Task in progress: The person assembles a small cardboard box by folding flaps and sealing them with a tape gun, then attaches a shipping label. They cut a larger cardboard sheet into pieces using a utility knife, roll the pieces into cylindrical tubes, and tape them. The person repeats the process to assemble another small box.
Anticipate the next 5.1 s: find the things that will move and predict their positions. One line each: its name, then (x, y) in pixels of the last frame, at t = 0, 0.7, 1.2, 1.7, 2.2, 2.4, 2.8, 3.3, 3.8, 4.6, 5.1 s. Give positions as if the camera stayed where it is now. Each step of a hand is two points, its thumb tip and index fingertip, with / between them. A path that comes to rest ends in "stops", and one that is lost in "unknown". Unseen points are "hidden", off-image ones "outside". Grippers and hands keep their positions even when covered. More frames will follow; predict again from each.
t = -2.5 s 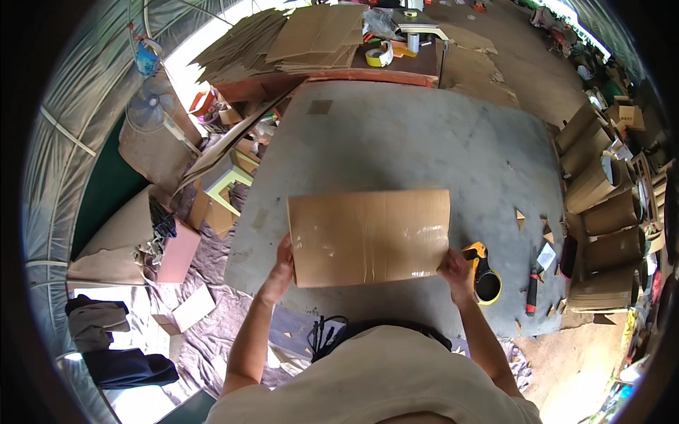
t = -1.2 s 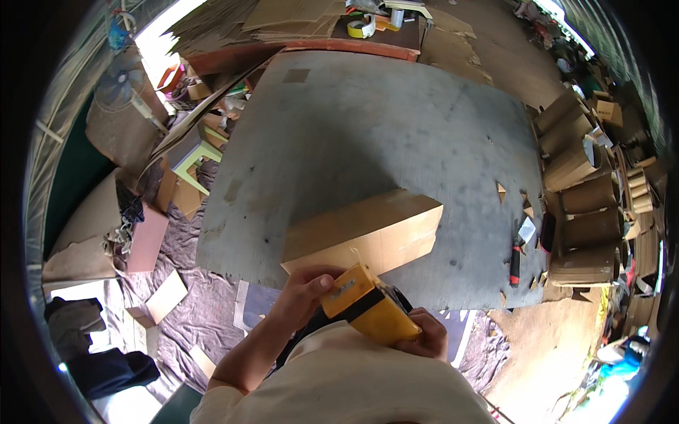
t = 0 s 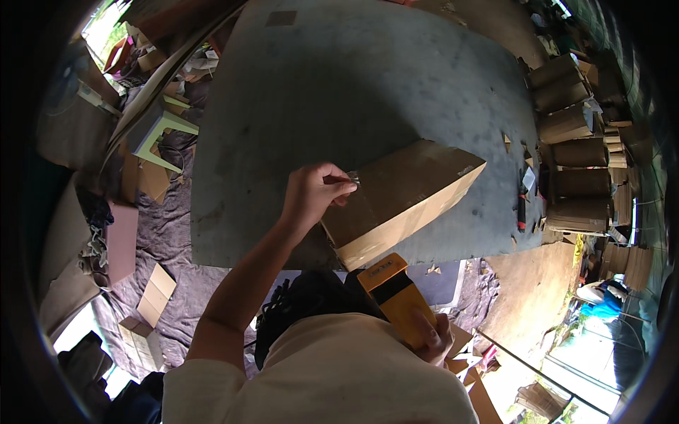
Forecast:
triangular cardboard box: (401, 201) (403, 201) (403, 208) (400, 194) (364, 123) (369, 132) (368, 122) (389, 135) (359, 124) (318, 97) (355, 148)
yellow tape gun: (398, 299) (381, 273) (377, 278) (387, 291) (360, 233) (344, 175) (355, 188) (394, 215) (415, 218) (321, 152) (390, 213)
left hand: (353, 185)/(349, 183) (345, 194)/(325, 179) (362, 223)/(357, 196) (343, 201)/(326, 173) (310, 107)/(298, 102) (307, 93)/(307, 91) (313, 132)/(306, 120) (356, 181)/(326, 157) (302, 152)/(288, 150) (292, 173)/(267, 125) (319, 218)/(295, 171)
right hand: (395, 337)/(416, 311) (394, 313)/(397, 281) (374, 303)/(383, 278) (372, 308)/(383, 284) (359, 271)/(368, 239) (346, 223)/(353, 177) (366, 223)/(364, 188) (402, 241)/(399, 209) (428, 242)/(426, 216) (351, 179)/(331, 144) (405, 230)/(391, 206)

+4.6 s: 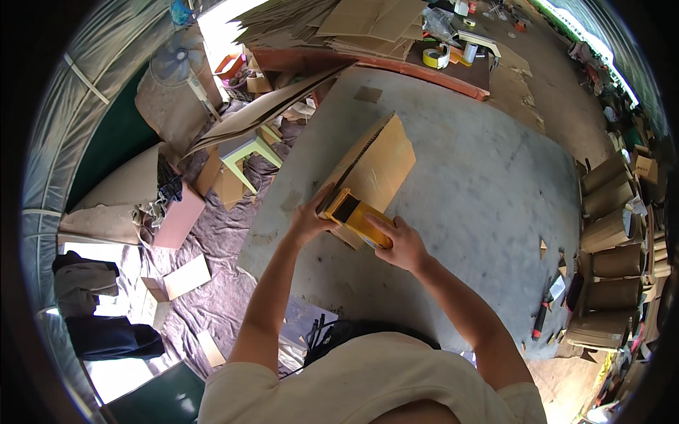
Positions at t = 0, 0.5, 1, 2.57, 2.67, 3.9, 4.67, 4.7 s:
triangular cardboard box: (371, 175) (388, 224) (395, 219) (368, 225) (362, 226) (384, 249) (503, 296) (502, 300)
yellow tape gun: (359, 218) (407, 288) (401, 286) (449, 295) (449, 296) (453, 295) (542, 279) (540, 286)
left hand: (338, 228)/(330, 185) (344, 268)/(339, 227) (358, 259)/(338, 224) (366, 276)/(371, 234) (351, 278)/(350, 239) (347, 289)/(362, 243) (477, 293)/(489, 261) (480, 291)/(490, 259)
right hand: (380, 247)/(369, 214) (415, 305)/(407, 279) (408, 308)/(401, 280) (450, 333)/(457, 303) (450, 333)/(458, 304) (445, 316)/(462, 300) (528, 292)/(539, 284) (533, 291)/(545, 285)

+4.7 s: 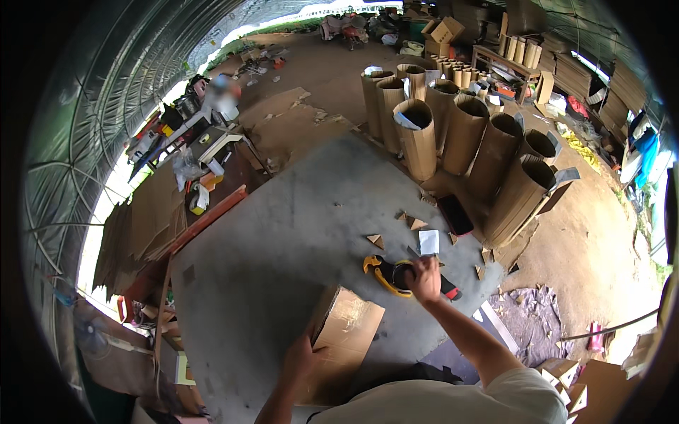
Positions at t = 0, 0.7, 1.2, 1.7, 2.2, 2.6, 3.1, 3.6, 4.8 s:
triangular cardboard box: (339, 344) (315, 361) (302, 359) stops
white shipping label: (429, 242) (408, 258) (311, 379) (291, 391) (290, 394) (291, 345) (318, 357) (323, 353) (329, 348)
left hand: (331, 347)/(318, 319) (306, 350)/(295, 333) (300, 380)/(307, 370) (272, 383)/(278, 375) (277, 367)/(266, 347) (299, 379)/(282, 369) (312, 382)/(301, 374) (308, 381)/(299, 372) (299, 345)/(302, 337)
right hand: (407, 276)/(410, 260) (408, 264)/(403, 251) (309, 361)/(318, 361) (317, 386)/(312, 386) (326, 397)/(322, 392) (324, 372)/(324, 370) (313, 378)/(310, 375) (311, 378)/(310, 374) (489, 341)/(490, 336)

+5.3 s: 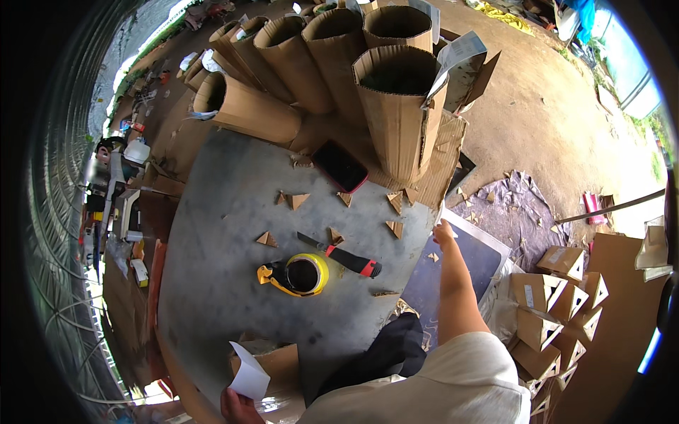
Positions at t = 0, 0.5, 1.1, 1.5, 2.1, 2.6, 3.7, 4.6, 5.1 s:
white shipping label: (249, 373) (285, 363) outside (283, 414) (271, 384) (269, 384) (261, 387) (259, 393) (259, 396)
left hand: (226, 387)/(229, 378) (280, 387)/(277, 387) outside/(267, 421) (260, 412)/(257, 413) (253, 386)/(248, 388) (253, 385)/(246, 387) (252, 383)/(249, 374) (244, 389)/(246, 370) (245, 390)/(242, 372)
right hand: (433, 226)/(440, 217) (323, 365)/(318, 364) outside/(277, 415) (294, 412)/(301, 407) (282, 379)/(286, 374) (280, 379)/(287, 372) (269, 372)/(269, 364) (242, 377)/(243, 358) (268, 360)/(275, 344)

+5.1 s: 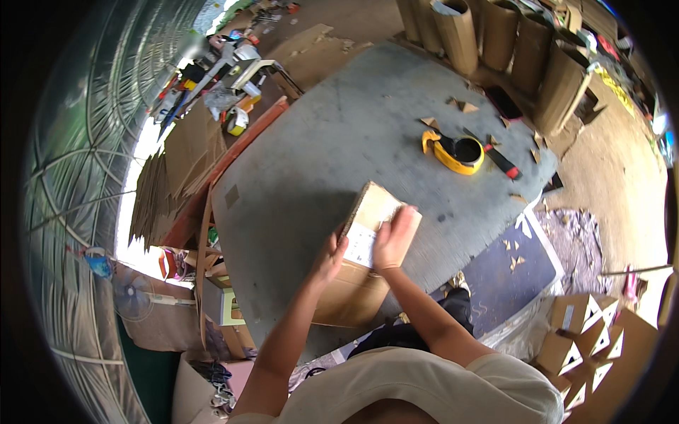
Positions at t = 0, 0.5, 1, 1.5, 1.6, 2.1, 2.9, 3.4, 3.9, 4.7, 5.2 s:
triangular cardboard box: (363, 257) (365, 259) (364, 258) (367, 256) (371, 256) (361, 266) (368, 268) (363, 271) (361, 265) (339, 262) (339, 262)
yellow tape gun: (454, 152) (454, 152) (454, 152) (454, 152) (454, 152) (454, 152) (454, 152) (454, 152) (454, 152) (357, 295) (326, 320)
left hand: (348, 237)/(348, 222) (345, 238)/(348, 225) (346, 239)/(342, 225) (339, 235)/(341, 224) (341, 237)/(341, 226) (328, 253)/(313, 238) (323, 307)/(307, 289) (323, 295)/(310, 281) (327, 289)/(318, 283) (301, 271)/(334, 272) (320, 285)/(334, 282)
right hand: (383, 223)/(406, 206) (386, 229)/(409, 210) (356, 223)/(378, 200) (344, 241)/(349, 214) (353, 241)/(356, 215) (396, 204)/(393, 209) (433, 222)/(431, 220) (424, 246)/(432, 232) (460, 193)/(465, 176) (398, 317)/(399, 304) (355, 355)/(357, 313)

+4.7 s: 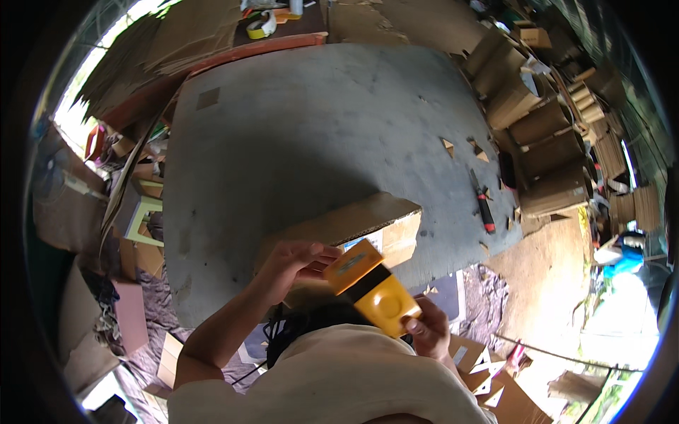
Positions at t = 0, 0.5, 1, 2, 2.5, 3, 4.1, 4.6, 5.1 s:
triangular cardboard box: (345, 238) (345, 238) (345, 238) (347, 247) (347, 251) (353, 244) (348, 241) (421, 254) (468, 403)
yellow tape gun: (373, 289) (324, 306) (344, 308) (345, 291) (332, 281) (390, 282) (448, 186) stops
left hand: (316, 241)/(337, 250) (318, 260)/(329, 260) (322, 261)/(336, 247) (341, 247)/(338, 231) (330, 264)/(337, 232) (319, 275)/(334, 234) (325, 243)/(331, 203) (332, 291)/(352, 258) (449, 410)/(460, 409)
right hand: (407, 321)/(400, 307) (332, 347)/(371, 309) (347, 347)/(357, 327) (351, 327)/(350, 300) (331, 310)/(336, 303) (398, 306)/(403, 290) (374, 276)/(380, 269) (337, 306)/(380, 240) (443, 414)/(459, 408)

